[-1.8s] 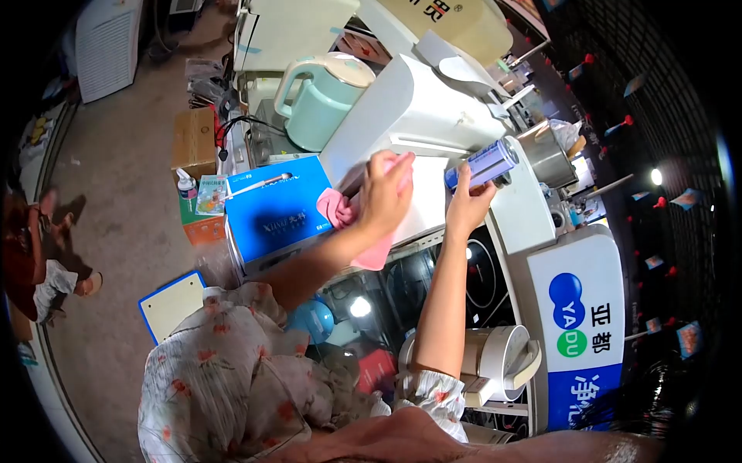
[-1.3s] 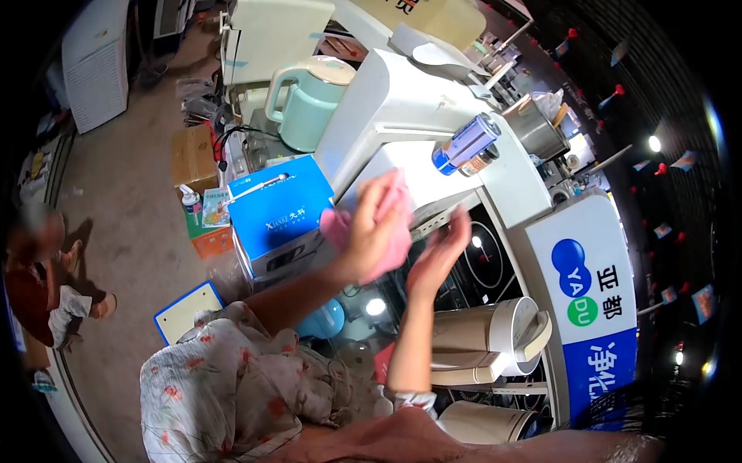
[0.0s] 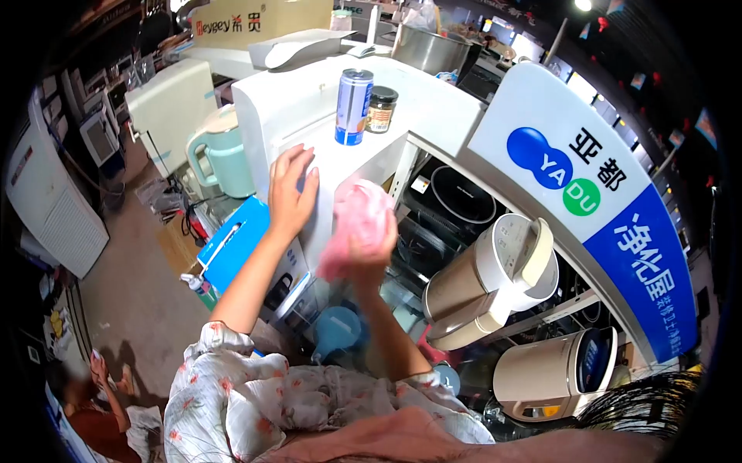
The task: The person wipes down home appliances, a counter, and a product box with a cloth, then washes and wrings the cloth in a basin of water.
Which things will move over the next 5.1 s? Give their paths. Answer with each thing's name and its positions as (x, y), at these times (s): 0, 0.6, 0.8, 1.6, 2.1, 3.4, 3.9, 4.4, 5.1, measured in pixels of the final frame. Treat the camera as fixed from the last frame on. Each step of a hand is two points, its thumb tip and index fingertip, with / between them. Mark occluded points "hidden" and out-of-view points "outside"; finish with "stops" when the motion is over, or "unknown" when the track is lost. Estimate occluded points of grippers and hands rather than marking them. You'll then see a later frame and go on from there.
pink cloth: (357, 222) (392, 157) (390, 176) (351, 214) (397, 162) (392, 205) (342, 213) (356, 222) (350, 252)
right hand: (349, 231)/(387, 201) (395, 153)/(412, 135) (395, 172)/(405, 159) (340, 221)/(359, 201) (394, 164)/(406, 151) (401, 191)/(411, 184) (337, 216)/(353, 198) (360, 209)/(375, 202) (347, 239)/(353, 230)

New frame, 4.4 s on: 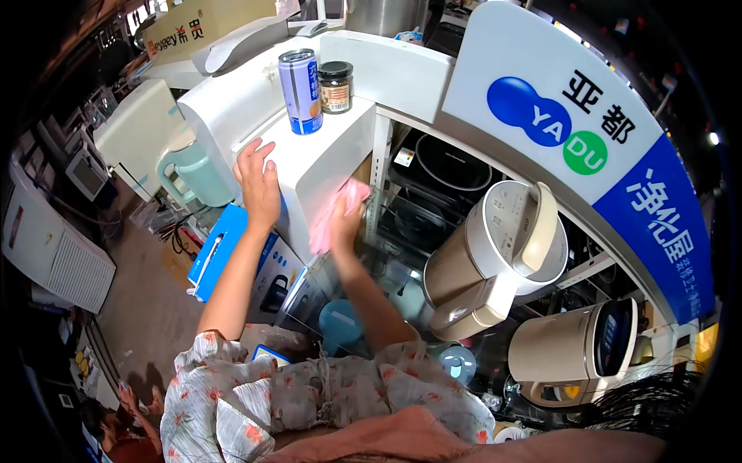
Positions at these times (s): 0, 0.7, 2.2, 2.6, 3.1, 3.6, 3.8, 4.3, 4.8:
pink cloth: (337, 212) (337, 245) (273, 230) (265, 228) (301, 255) (270, 226) (242, 194) (254, 187) (258, 237)
left hand: (272, 162)/(273, 145) (273, 163)/(272, 147) (255, 301)/(244, 285) (250, 301)/(244, 289) unknown
right hand: (338, 197)/(355, 186) (331, 231)/(337, 220) (288, 251)/(270, 233) (275, 244)/(263, 226) (308, 270)/(301, 258) (287, 241)/(273, 230) (266, 204)/(236, 178) (249, 191)/(254, 151) (266, 246)/(256, 214)

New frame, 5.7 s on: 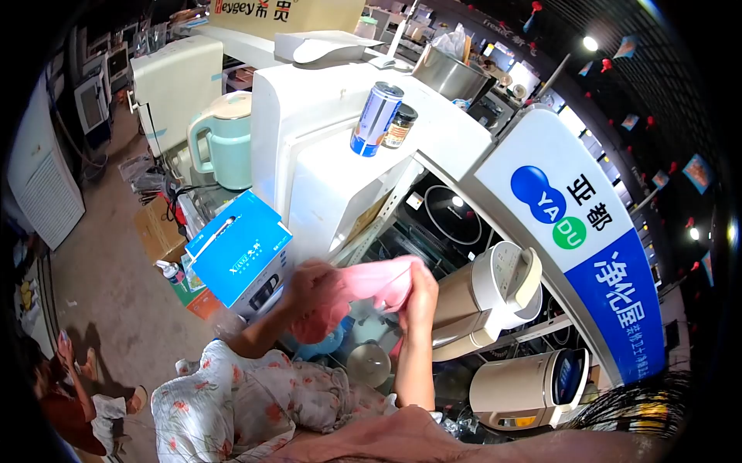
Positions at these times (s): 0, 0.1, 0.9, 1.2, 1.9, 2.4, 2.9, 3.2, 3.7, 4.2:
pink cloth: (357, 292) (363, 282) (368, 224) (368, 224) (337, 251) (365, 224) (368, 222) (368, 224) (334, 259) (321, 213)
left hand: (336, 277)/(337, 269) (336, 275)/(334, 262) (339, 210)/(341, 182) (335, 212)/(339, 181) (306, 225)/(303, 190) (301, 245)/(300, 218) (302, 246)/(301, 223) (309, 247)/(308, 222) (346, 264)/(337, 220) (332, 139)/(326, 143)
right hand: (414, 262)/(398, 262) (429, 241)/(416, 233) (388, 167)/(391, 157) (386, 162)/(390, 161) (356, 241)/(347, 230) (394, 169)/(390, 152) (403, 164)/(399, 158) (399, 160)/(403, 162) (338, 238)/(340, 215) (338, 209)/(350, 181)

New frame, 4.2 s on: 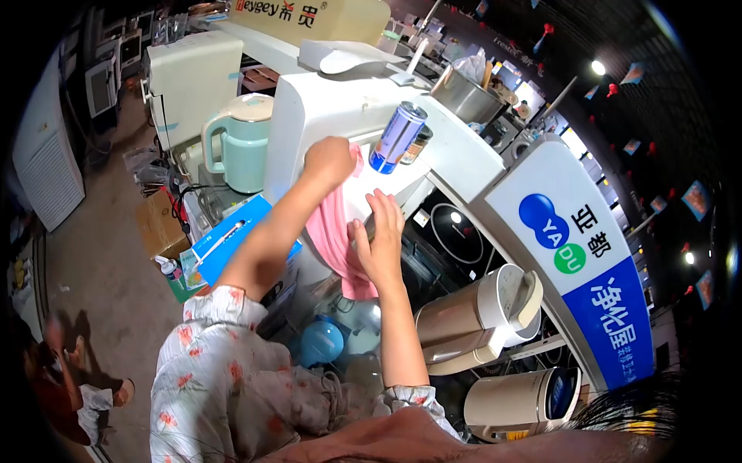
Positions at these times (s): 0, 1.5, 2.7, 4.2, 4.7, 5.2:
pink cloth: (336, 226) (354, 345) (330, 331) (343, 365) (341, 362) (332, 358)
steel soy milk maker with white lid: hidden (472, 311) (427, 266) (414, 265) stops
beige soy milk maker with dark lid: (522, 399) (522, 399) (522, 399) (508, 398) (481, 335) (481, 320)
left hand: (353, 153)/(345, 156) (375, 366)/(376, 332) (362, 369)/(372, 335) (345, 383)/(355, 351) (341, 380)/(351, 348) (328, 370)/(333, 340)
right hand: (357, 224)/(371, 198) (425, 348)/(440, 346) (383, 328)/(390, 325) (505, 425)/(518, 431) (480, 368)/(492, 370) (474, 348)/(487, 352)

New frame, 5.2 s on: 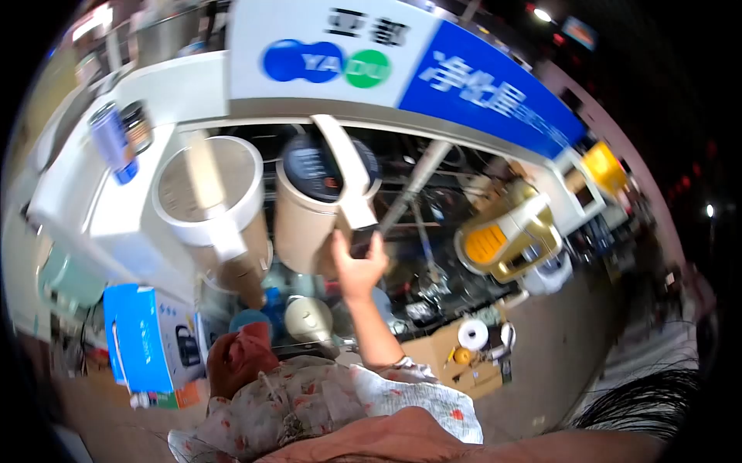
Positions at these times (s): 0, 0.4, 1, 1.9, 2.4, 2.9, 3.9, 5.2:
pink cloth: (249, 350) (286, 347) (375, 340) (348, 333) (317, 345) (314, 344) (268, 346) (229, 340)
steel soy milk maker with white lid: (217, 214) (217, 214) (217, 214) (217, 214) (217, 214) (217, 214) (219, 234) (218, 240)
gold soy milk maker: (508, 235) (508, 235) (510, 233) (468, 225) (426, 201) (425, 209) (434, 199) (434, 199)
left hand: (257, 362)/(236, 336) (287, 370)/(279, 332) (389, 354)/(371, 319) (360, 347)/(339, 317) (331, 357)/(306, 330) (324, 348)/(297, 323) (273, 328)/(249, 302) (225, 329)/(190, 304)
right hand: (336, 233)/(356, 224) (340, 261)/(388, 218) (534, 250)/(535, 250) (489, 244)/(492, 243) (452, 218)/(457, 217) (467, 246)/(492, 236) (240, 273)/(259, 196) (286, 257)/(277, 192)

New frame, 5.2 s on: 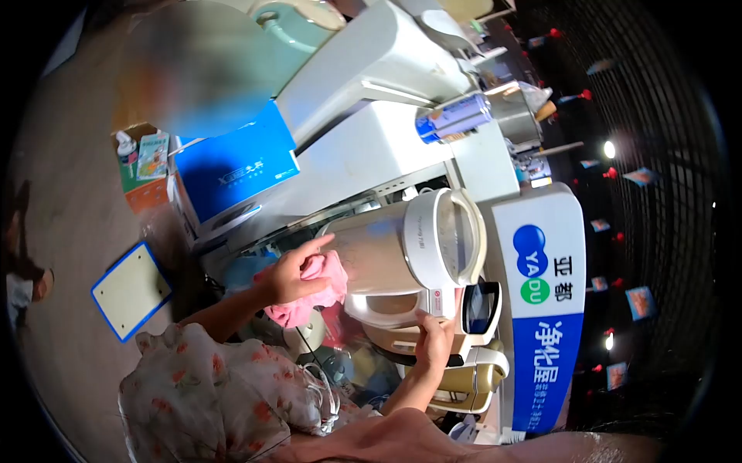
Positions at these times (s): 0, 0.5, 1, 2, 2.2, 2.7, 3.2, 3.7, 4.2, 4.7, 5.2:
pink cloth: (311, 289) (322, 306) (372, 372) (375, 405) (381, 409) (382, 415) (381, 396) (380, 390) (421, 438) (414, 441) outside
beige soy milk maker with dark lid: (461, 318) (461, 318) (445, 314) (436, 315) stops
gold soy milk maker: (470, 380) (470, 380) (470, 380) (470, 380) (463, 372) (461, 371) (461, 375) (455, 375) (451, 371) stops
left hand: (322, 283)/(329, 236) (329, 322)/(339, 283) (380, 378)/(405, 349) (383, 411)/(409, 390) (393, 417)/(419, 399) (388, 423)/(417, 401) (389, 404)/(408, 372) (389, 384)/(409, 365) (413, 440)/(433, 430) (398, 449)/(409, 445) (381, 462)/outside
right hand: (420, 317)/(455, 285) (428, 348)/(485, 356) (434, 360)/(473, 348) (466, 396)/(489, 415) (454, 397)/(472, 394) (461, 399)/(471, 387) (458, 406)/(470, 392) (452, 403)/(466, 395) (388, 455)/(402, 453) outside outside

